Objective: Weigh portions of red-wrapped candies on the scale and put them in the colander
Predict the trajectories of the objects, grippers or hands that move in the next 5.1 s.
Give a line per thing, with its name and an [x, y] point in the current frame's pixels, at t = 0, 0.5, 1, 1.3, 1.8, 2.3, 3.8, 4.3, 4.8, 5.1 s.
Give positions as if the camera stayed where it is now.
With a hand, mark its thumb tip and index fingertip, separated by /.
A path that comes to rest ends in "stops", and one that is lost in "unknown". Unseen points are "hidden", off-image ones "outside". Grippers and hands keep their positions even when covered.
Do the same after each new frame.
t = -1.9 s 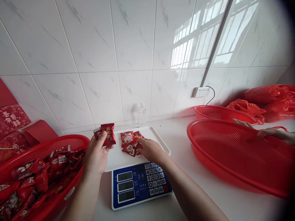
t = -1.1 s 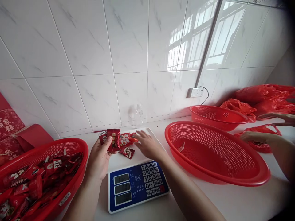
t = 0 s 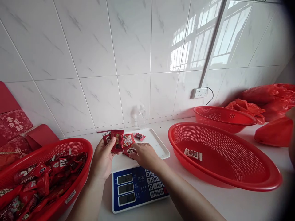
small dark red candy: [139, 136] [139, 136] [139, 136] [137, 138] [165, 143] [189, 147] stops
square red packet with pale picture: [128, 141] [128, 141] [128, 141] [128, 141] [128, 141] [127, 141] [209, 160] stops
red candy packet with gold lettering: [117, 140] [117, 140] [109, 138] [102, 139] [96, 141] [92, 142] [137, 144] [141, 145] stops
maroon candy with white edges: [106, 136] [106, 137] [97, 136] [88, 138] [79, 139] [72, 141] [110, 138] [128, 144] [133, 149] [127, 148]
left hand: [116, 137]/[116, 137] [116, 137]/[117, 137] [108, 135]/[109, 135] [102, 135]/[103, 135] [96, 136]/[99, 134] [91, 137]/[96, 135] [116, 138]/[117, 137] [128, 148]/[132, 140] [134, 148]/[136, 143] [121, 140]/[121, 133]
right hand: [130, 153]/[131, 151] [162, 134]/[155, 132] [140, 140]/[138, 135] [141, 139]/[137, 138] [180, 133]/[178, 127] [133, 143]/[131, 144] [141, 140]/[140, 142] [148, 136]/[145, 131] [152, 137]/[149, 132] [152, 139]/[149, 134]

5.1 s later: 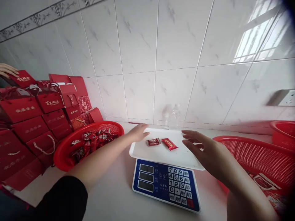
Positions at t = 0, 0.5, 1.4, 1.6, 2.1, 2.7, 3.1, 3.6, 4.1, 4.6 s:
red pouch with gold pattern: hidden hidden hidden hidden hidden [125, 115] [166, 138] [162, 149] [159, 148] [162, 148]
red snack packet with black character: hidden hidden hidden hidden hidden [114, 125] [155, 147] [143, 131] [143, 133] [143, 134]
left hand: [149, 132]/[151, 126] [106, 149]/[111, 136] [100, 132]/[102, 128] unknown
right hand: [184, 140]/[182, 134] [183, 139]/[180, 134] [183, 140]/[181, 134] [182, 140]/[180, 135] [181, 141]/[178, 135] [176, 139]/[172, 132] [171, 138]/[167, 139] [164, 149]/[159, 145] [167, 153]/[156, 147] [170, 139]/[165, 133]

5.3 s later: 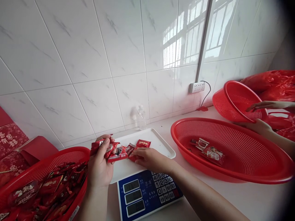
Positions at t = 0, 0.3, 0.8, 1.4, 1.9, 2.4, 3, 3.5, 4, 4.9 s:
red snack packet with black character: [118, 153] [119, 153] [131, 154] [142, 141] [147, 166] hidden hidden hidden [158, 143] [162, 145]
red candy with round picture: [97, 147] [99, 146] [113, 146] [118, 146] [134, 151] [144, 140] [140, 144] hidden hidden hidden
small red and white candy: [110, 148] [111, 148] [111, 145] [110, 142] [125, 145] [117, 140] [128, 140] [135, 144] hidden hidden
left hand: [110, 138]/[109, 137] [112, 138]/[111, 138] [123, 140]/[123, 139] [113, 136]/[117, 135] [131, 143]/[131, 137] [123, 139]/[122, 135] [132, 147]/[128, 137] [133, 146]/[132, 142] [134, 146]/[136, 140] [145, 155]/[147, 147]
right hand: [136, 160]/[130, 157] [142, 150]/[137, 146] [135, 148]/[131, 142] [144, 138]/[141, 133] [131, 155]/[135, 162] [144, 140]/[144, 144] [142, 153]/[140, 155] [144, 146]/[139, 143] [155, 127]/[149, 127] [156, 129]/[152, 128]

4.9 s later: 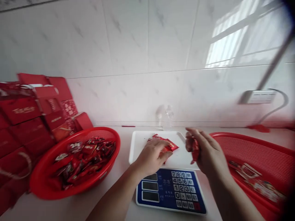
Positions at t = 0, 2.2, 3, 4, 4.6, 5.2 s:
red snack packet with black character: [195, 149] [195, 156] [192, 155] [219, 151] [211, 151] [155, 138]
tiny red and gold candy: hidden hidden hidden [143, 139] [168, 143] [167, 142]
right hand: [192, 130]/[186, 129] [188, 134]/[184, 134] [186, 135]/[181, 136] [215, 127]/[208, 128] [209, 127]/[201, 128] [175, 140]/[168, 130]

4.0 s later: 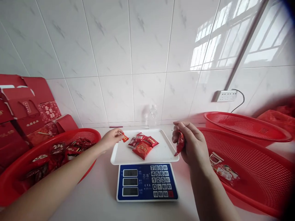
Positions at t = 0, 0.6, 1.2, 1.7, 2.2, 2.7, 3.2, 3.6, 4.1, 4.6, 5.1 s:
red snack packet with black character: [180, 143] [174, 144] [131, 136] [103, 130] [125, 138] [144, 142] [144, 144] [141, 144] [131, 143] [99, 132] [108, 134]
tiny red and gold candy: [124, 138] [144, 140] [142, 138] stops
left hand: [125, 136]/[124, 135] [145, 130]/[146, 124] [132, 133]/[135, 126] [101, 123]/[108, 122] [130, 137]/[132, 129] [144, 145]/[144, 132] [138, 137]/[141, 134] [137, 139]/[137, 152] [133, 135]/[138, 140] [98, 122]/[108, 123] [109, 125]/[117, 127]
right hand: [178, 123]/[174, 124] [173, 123]/[169, 125] [148, 136]/[144, 128] [139, 146]/[135, 145] [150, 134]/[147, 135] [147, 137]/[153, 147] [143, 144]/[142, 152] [140, 147]/[137, 154] [136, 153]/[138, 156] [172, 129]/[171, 123] [185, 136]/[189, 131]

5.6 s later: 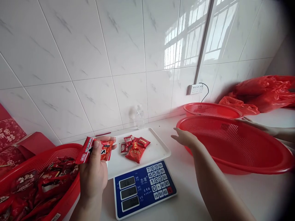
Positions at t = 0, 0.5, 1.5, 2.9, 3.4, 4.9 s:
red pouch with gold pattern: [135, 153] [135, 153] [135, 153] [169, 124] [174, 141] [174, 141]
red snack packet with black character: [95, 150] [99, 150] [102, 149] [105, 150] [106, 149] [92, 152]
red plastic colander: [233, 144] [186, 133] stops
left hand: [98, 139]/[108, 139] [100, 139]/[109, 139] [104, 140]/[113, 141] [107, 141]/[117, 141] [109, 140]/[118, 141] [94, 142]/[106, 141]
right hand: [173, 134]/[175, 128] [159, 137]/[156, 132] [163, 131]/[156, 130] [172, 124]/[167, 122] [138, 151]/[135, 148] [142, 143]/[140, 134]

